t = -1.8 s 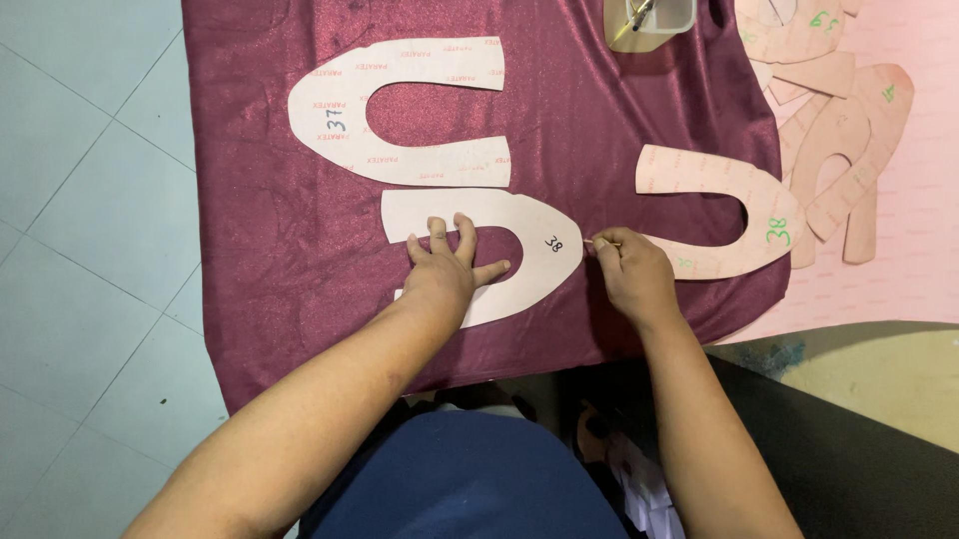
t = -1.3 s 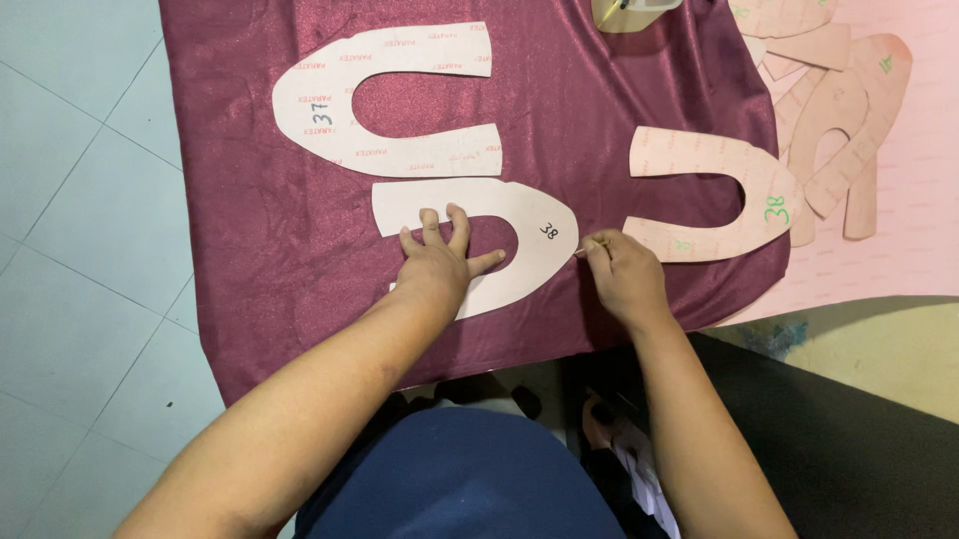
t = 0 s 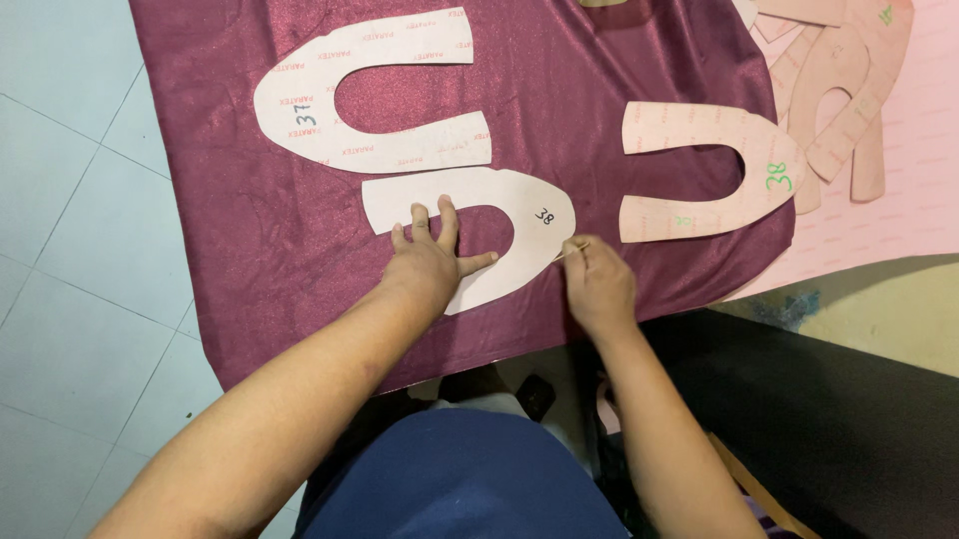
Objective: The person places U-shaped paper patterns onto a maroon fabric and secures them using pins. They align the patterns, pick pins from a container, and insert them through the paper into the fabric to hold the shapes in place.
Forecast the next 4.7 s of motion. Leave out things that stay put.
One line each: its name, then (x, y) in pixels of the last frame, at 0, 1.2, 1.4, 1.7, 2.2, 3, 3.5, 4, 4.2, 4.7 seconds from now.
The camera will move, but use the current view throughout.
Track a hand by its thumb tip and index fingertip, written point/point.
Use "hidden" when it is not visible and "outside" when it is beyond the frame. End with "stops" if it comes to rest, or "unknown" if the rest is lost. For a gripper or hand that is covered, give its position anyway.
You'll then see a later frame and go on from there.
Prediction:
thin pen refill: (568, 253) (508, 294) (513, 299) (472, 313) (507, 305) (459, 316) (445, 322) (448, 324) (426, 330) (422, 331)
left hand: (425, 306)/(498, 254) (416, 281)/(484, 272) (393, 294)/(481, 274) (394, 296)/(483, 274) (398, 298)/(484, 272) (400, 301)/(483, 272) (399, 309)/(473, 270) (399, 308)/(475, 269) (397, 306)/(475, 270) (407, 293)/(476, 271)
right hand: (566, 246)/(565, 246) (511, 296)/(511, 290) (510, 303)/(508, 297) (488, 314)/(488, 306) (499, 310)/(496, 302) (466, 322)/(465, 314) (456, 326)/(453, 318) (444, 331)/(442, 322) (435, 335)/(432, 328) (431, 342)/(424, 332)

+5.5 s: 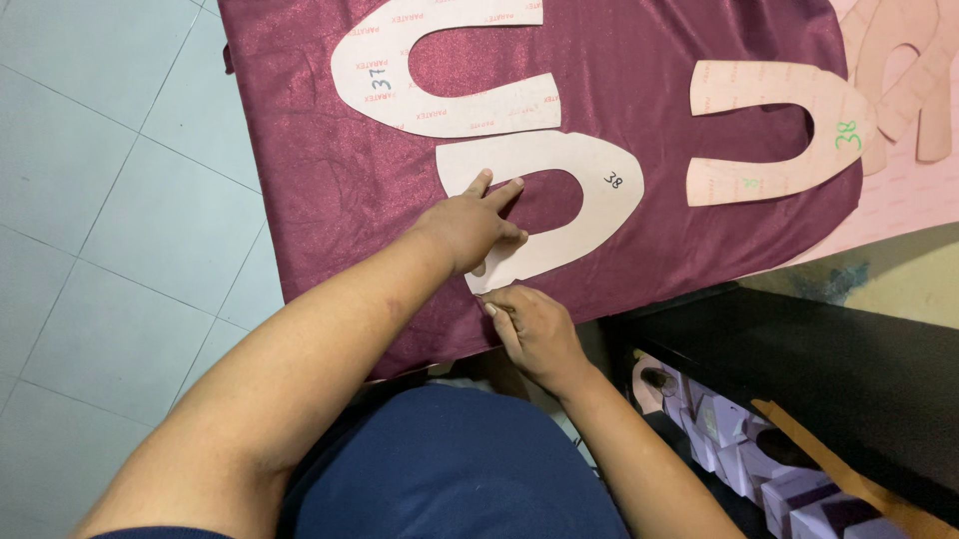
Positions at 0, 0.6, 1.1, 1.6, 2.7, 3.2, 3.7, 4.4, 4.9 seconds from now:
thin pen refill: (487, 301) (478, 284) (553, 248) (478, 246) (489, 244) (517, 240) (584, 223) (599, 206) (599, 189)
left hand: (474, 266)/(527, 243) (504, 248)/(523, 241) (501, 274)/(500, 269) (490, 327)/(490, 320) (498, 318)/(495, 292) (502, 313)/(499, 279) (506, 295)/(518, 262) (508, 299)/(530, 266) (507, 300)/(530, 266)
right hand: (491, 307)/(488, 299) (486, 295)/(483, 285) (553, 267)/(551, 260) (478, 257)/(477, 252) (499, 238)/(500, 236) (517, 238)/(518, 237) (584, 219)/(584, 221) (604, 207)/(605, 205) (609, 191)/(604, 188)

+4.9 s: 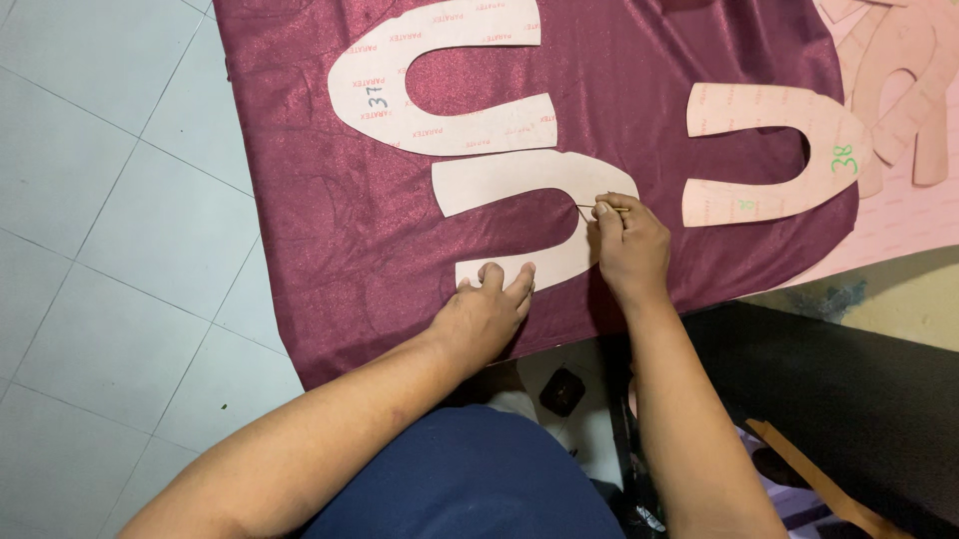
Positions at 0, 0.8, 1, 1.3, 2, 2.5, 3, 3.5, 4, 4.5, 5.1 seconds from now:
thin pen refill: (595, 207) (593, 208) (576, 187) (572, 180) (578, 183) (542, 184) (503, 198) (458, 220) (473, 214) (471, 209) (490, 201)
left hand: (502, 315)/(526, 282) (500, 317)/(524, 283) (500, 318)/(523, 283) (499, 318)/(523, 285) (500, 320)/(522, 286) (501, 320)/(518, 288) (504, 323)/(506, 306) (502, 341)/(486, 324) (501, 327)/(506, 309) (501, 327)/(507, 307) (504, 321)/(513, 294)
right hand: (605, 209)/(601, 206) (601, 199)/(596, 203) (585, 183)/(579, 184) (569, 178)/(566, 177) (570, 177)/(567, 177) (529, 184)/(527, 182) (491, 199)/(490, 194) (470, 219)/(469, 212) (491, 214)/(487, 208) (489, 203)/(486, 198) (495, 189)/(491, 189)

